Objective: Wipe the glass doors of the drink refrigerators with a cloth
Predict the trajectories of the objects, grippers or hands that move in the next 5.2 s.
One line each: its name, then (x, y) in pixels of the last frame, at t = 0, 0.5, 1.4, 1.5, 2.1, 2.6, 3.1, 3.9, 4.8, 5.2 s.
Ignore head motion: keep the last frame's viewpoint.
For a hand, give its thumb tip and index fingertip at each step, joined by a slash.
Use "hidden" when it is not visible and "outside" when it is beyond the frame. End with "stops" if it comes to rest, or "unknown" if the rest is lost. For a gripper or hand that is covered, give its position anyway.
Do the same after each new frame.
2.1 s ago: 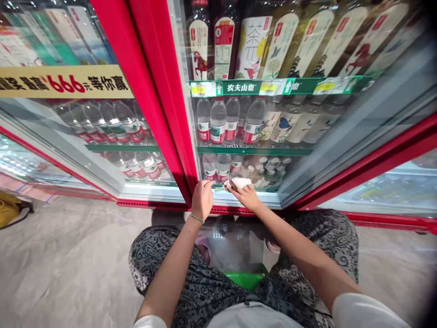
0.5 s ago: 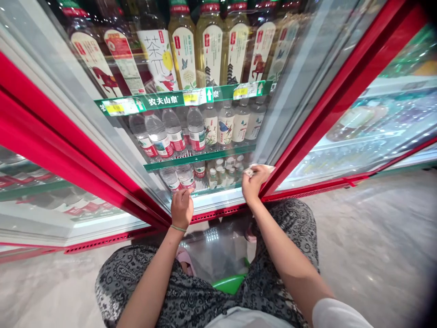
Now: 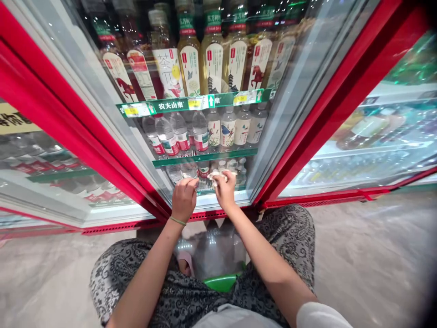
white wiping cloth: (220, 176) (250, 174) (253, 173) (235, 171) (218, 169) (217, 178) (232, 175) (248, 196) (227, 197) (229, 197)
left hand: (192, 190)/(197, 180) (192, 190)/(199, 181) (186, 189)/(192, 180) (186, 189)/(192, 180) (184, 190)/(190, 183) (191, 192)/(198, 183) (201, 192)/(210, 185) (210, 197)/(220, 192) (206, 204)/(216, 199) (206, 204)/(215, 198)
right hand: (221, 184)/(216, 178) (254, 176)/(253, 172) (243, 177)/(249, 168) (228, 180)/(230, 171) (217, 182)/(216, 173) (220, 185)/(219, 177) (232, 183)/(233, 175) (248, 197)/(251, 194) (234, 200)/(234, 194) (232, 200)/(231, 194)

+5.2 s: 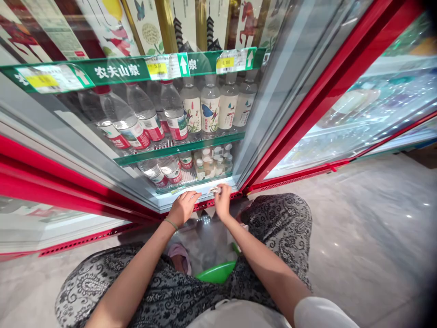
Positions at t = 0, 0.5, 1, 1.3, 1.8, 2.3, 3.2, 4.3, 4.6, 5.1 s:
white wiping cloth: (216, 190) (232, 188) (192, 189) (187, 203) (170, 210) (148, 206) (151, 207) (151, 207) (163, 204) (171, 200)
left hand: (192, 202)/(202, 195) (185, 206)/(195, 197) (156, 210)/(163, 198) (149, 211)/(155, 200) (132, 214)/(139, 201) (110, 216)/(119, 204) (116, 215)/(125, 205) (124, 213)/(132, 203) (127, 213)/(134, 203) (134, 211)/(142, 202)
right hand: (220, 193)/(219, 187) (230, 191)/(232, 187) (193, 195)/(194, 188) (187, 203)/(188, 200) (174, 211)/(168, 207) (154, 209)/(145, 204) (160, 213)/(146, 208) (160, 214)/(147, 210) (172, 207)/(161, 200) (182, 206)/(172, 198)

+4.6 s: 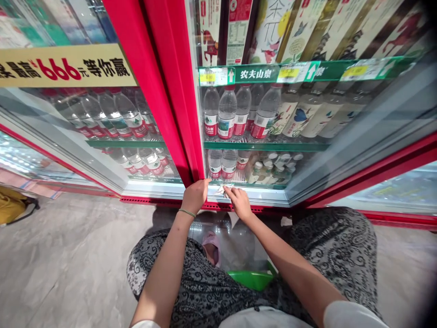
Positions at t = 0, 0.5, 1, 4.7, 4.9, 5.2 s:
white wiping cloth: (223, 190) (230, 190) (233, 195) (249, 201) (295, 201) (268, 201)
left hand: (206, 186)/(211, 180) (210, 186)/(216, 181) (212, 186)/(217, 182) (238, 188)/(244, 185) (243, 190)/(248, 189) (243, 191)/(249, 189)
right hand: (231, 196)/(223, 186) (239, 199)/(232, 188) (243, 202)/(235, 192) (263, 188)/(260, 187) (303, 191)/(299, 190) (275, 192)/(271, 191)

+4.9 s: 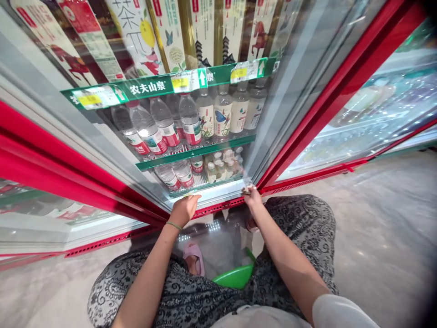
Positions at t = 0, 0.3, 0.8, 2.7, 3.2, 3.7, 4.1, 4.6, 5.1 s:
white wiping cloth: (247, 190) (225, 199) (258, 184) hidden (244, 179) (216, 185) (209, 205) (181, 182) (159, 183)
left hand: (194, 201)/(199, 197) (195, 201)/(201, 196) (191, 201)/(197, 196) (193, 199)/(199, 194) (192, 200)/(198, 195) (184, 202)/(190, 197) (174, 207)/(181, 200) (152, 203)/(158, 194) (132, 208)/(138, 195)
right hand: (250, 180)/(248, 178) (228, 188)/(227, 187) (254, 177)/(255, 178) unknown

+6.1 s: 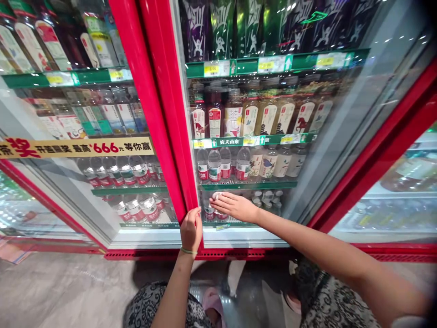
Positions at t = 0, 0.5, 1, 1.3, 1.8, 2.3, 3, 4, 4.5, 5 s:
white wiping cloth: (216, 197) (265, 187) (297, 198) (317, 188) (317, 202) (296, 199) (317, 189) (244, 191) (214, 197) (207, 203)
left hand: (195, 215)/(199, 208) (224, 211)/(229, 199) (259, 209)/(265, 193) (259, 212)/(266, 195) (251, 213)/(257, 198) (251, 213)/(256, 198) (226, 209)/(231, 196) (214, 210)/(217, 199) (199, 214)/(201, 201) (191, 216)/(193, 203)
right hand: (226, 203)/(212, 201) (263, 197)/(253, 188) (303, 201)/(295, 192) (314, 199)/(310, 189) (322, 201)/(318, 194) (304, 204)/(302, 198) (307, 194)/(317, 184) (248, 197)/(245, 190) (224, 200)/(217, 193) (213, 205)/(204, 199)

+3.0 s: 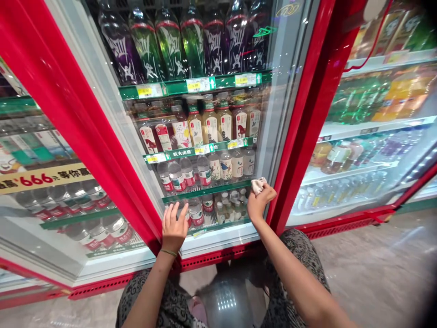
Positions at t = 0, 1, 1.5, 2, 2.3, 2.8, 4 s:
white wiping cloth: (258, 185) (198, 198) (170, 208) (165, 216) (158, 211) (169, 214) (234, 199)
left hand: (185, 218)/(187, 204) (174, 220)/(176, 209) (157, 228)/(158, 215) (147, 233)/(145, 220) (147, 232)/(148, 219) (152, 232)/(157, 219) (200, 214)/(206, 205)
right hand: (252, 191)/(258, 181) (203, 202)/(199, 196) (180, 210)/(172, 205) (170, 217)/(161, 213) (165, 214)/(156, 208) (176, 221)/(167, 217) (235, 202)/(232, 196)

